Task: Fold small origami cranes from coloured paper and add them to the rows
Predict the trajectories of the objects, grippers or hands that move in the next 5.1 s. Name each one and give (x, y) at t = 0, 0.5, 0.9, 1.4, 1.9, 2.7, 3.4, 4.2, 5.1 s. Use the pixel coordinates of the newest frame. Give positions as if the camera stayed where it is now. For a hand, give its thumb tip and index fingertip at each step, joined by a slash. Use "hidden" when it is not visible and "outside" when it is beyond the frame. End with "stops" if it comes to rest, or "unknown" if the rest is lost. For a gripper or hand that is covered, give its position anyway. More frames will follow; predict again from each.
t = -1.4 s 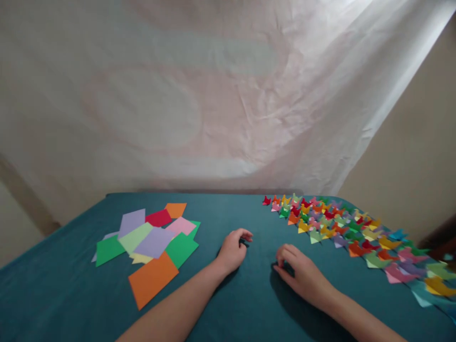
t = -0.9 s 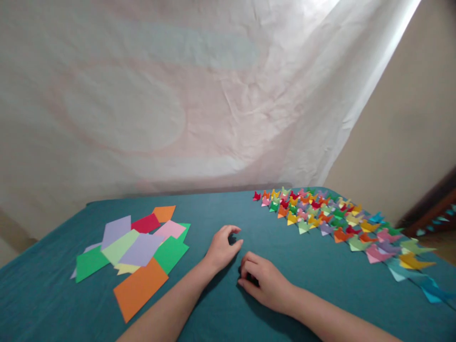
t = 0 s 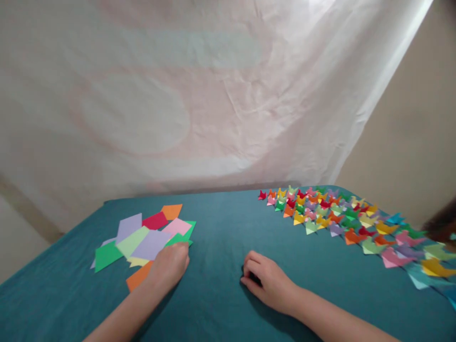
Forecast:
green square paper sheet: (178, 245) (213, 250) (245, 252) (247, 249) (247, 248) (248, 241) (248, 247) (246, 253) (247, 249)
left hand: (183, 254)/(186, 255) (207, 237)/(207, 242) (241, 237)/(238, 244) (243, 247)/(243, 243) (238, 248)/(241, 254) (238, 246)/(237, 245) (235, 240)/(239, 236) (236, 255)/(243, 256) (243, 250)/(242, 259)
right hand: (247, 281)/(247, 281) (246, 274)/(243, 269) (255, 249)/(254, 253) (257, 242)/(255, 252) (262, 248)/(257, 246) (259, 245)/(257, 245) (263, 239)/(262, 253) (256, 259)/(247, 260) (259, 247)/(261, 256)

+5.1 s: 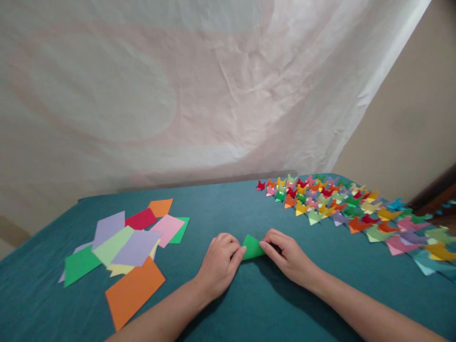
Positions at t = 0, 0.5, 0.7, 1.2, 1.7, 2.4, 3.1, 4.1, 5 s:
left hand: (245, 249)/(244, 258) (264, 284)/(266, 256) (269, 296)/(263, 255) unknown
right hand: (263, 244)/(265, 253) (261, 243)/(265, 252) (262, 243)/(265, 251) (262, 244)/(265, 249) (262, 244)/(266, 249) (262, 244)/(265, 248) (262, 242)/(265, 247) (271, 267)/(254, 258) (277, 263)/(270, 258)

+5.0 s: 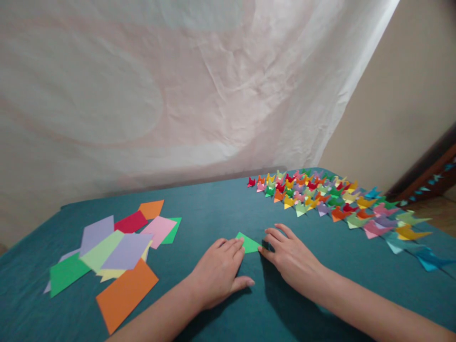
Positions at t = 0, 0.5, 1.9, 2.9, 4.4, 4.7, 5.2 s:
left hand: (256, 285)/(248, 253) (254, 286)/(250, 253) (221, 275)/(228, 264) (240, 258)/(239, 242) (239, 258)/(244, 255) stops
right hand: (267, 255)/(260, 251) (272, 242)/(262, 242) (258, 254)/(253, 252) (264, 245)/(255, 243) (262, 245)/(253, 244) (265, 245)/(253, 245) (263, 246)/(253, 247)

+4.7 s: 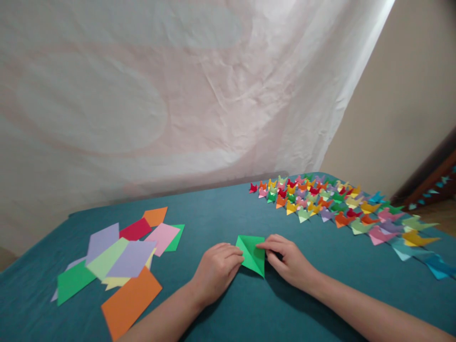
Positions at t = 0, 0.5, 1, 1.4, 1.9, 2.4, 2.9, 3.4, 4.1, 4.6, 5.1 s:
left hand: (242, 262)/(247, 263) (243, 265)/(247, 265) (242, 258)/(240, 265) (248, 266)/(255, 249) (263, 297)/(260, 253) (262, 296)/(259, 254) unknown
right hand: (268, 252)/(256, 252) (266, 253)/(256, 254) (261, 250)/(264, 258) (259, 247)/(265, 253) (258, 245)/(264, 249) (260, 256)/(253, 251) (259, 255)/(250, 251) (259, 254)/(252, 251) (259, 254)/(252, 252) (261, 257)/(251, 254) (260, 263)/(249, 259)

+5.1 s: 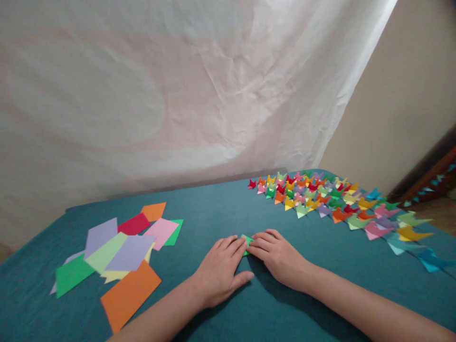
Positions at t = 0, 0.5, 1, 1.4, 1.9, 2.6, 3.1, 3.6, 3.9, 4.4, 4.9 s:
left hand: (254, 278)/(251, 247) (255, 280)/(251, 246) (255, 278)/(251, 246) (255, 279)/(251, 246) (253, 277)/(252, 247) (252, 274)/(249, 260) (240, 275)/(234, 266) (234, 270)/(232, 269) (240, 259)/(231, 253) (240, 261)/(238, 253) (237, 253)/(244, 249)
right hand: (258, 257)/(246, 253) (258, 262)/(246, 254) (270, 255)/(263, 253) (272, 249)/(270, 253) (260, 256)/(251, 250) (258, 257)/(251, 252) (259, 256)/(251, 252) (259, 254)/(251, 253) (263, 253)/(251, 249) (257, 250)/(246, 231) (258, 249)/(252, 253)

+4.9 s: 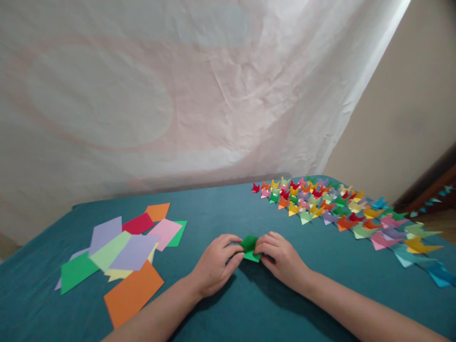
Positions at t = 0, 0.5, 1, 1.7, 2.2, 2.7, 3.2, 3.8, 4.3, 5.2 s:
green square paper sheet: (249, 248) (246, 244) (245, 240) (246, 244) stops
left hand: (241, 256)/(248, 253) (244, 261)/(246, 246) (240, 257)/(244, 247) (238, 244)/(233, 259) (257, 277)/(258, 251) unknown
right hand: (262, 253)/(256, 257) (264, 249)/(257, 252) (262, 245)/(257, 246) (259, 239)/(260, 244) (258, 239)/(260, 243) (258, 240)/(259, 239) (253, 237)/(253, 238) (254, 236)/(256, 238) (258, 236)/(256, 239) (258, 237)/(257, 240)

